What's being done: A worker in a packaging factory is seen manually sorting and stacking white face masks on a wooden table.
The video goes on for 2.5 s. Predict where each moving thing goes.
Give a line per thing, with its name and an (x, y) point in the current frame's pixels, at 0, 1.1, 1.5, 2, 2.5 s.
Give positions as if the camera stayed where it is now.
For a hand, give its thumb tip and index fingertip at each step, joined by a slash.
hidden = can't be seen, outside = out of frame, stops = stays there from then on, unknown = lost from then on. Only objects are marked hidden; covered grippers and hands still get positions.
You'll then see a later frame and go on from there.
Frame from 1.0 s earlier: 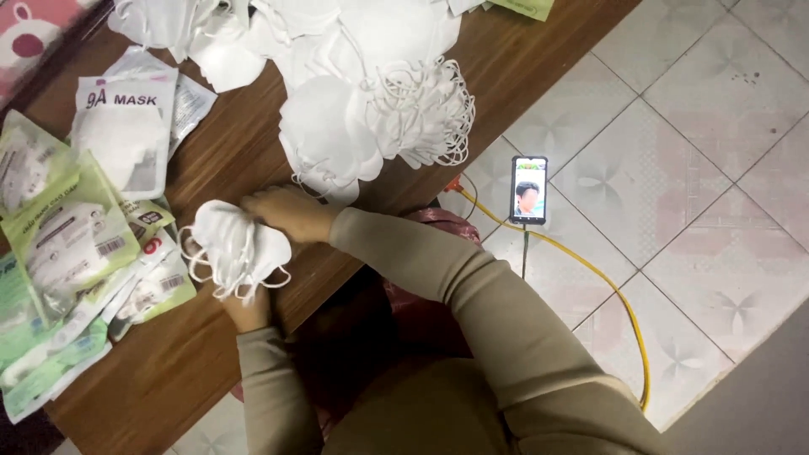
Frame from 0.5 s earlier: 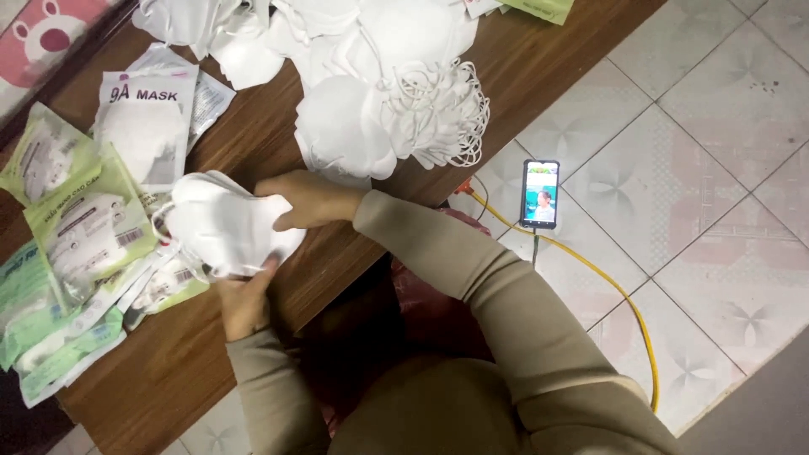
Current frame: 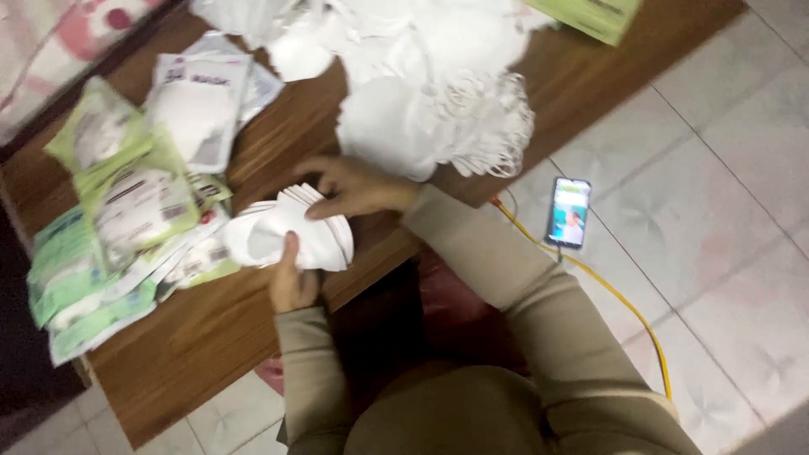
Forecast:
left hand: (290, 221)/(296, 210) (276, 233)/(281, 216) stops
right hand: (308, 215)/(294, 171) (296, 232)/(300, 214) (299, 225)/(289, 199) (297, 217)/(298, 201) (291, 215)/(294, 205)

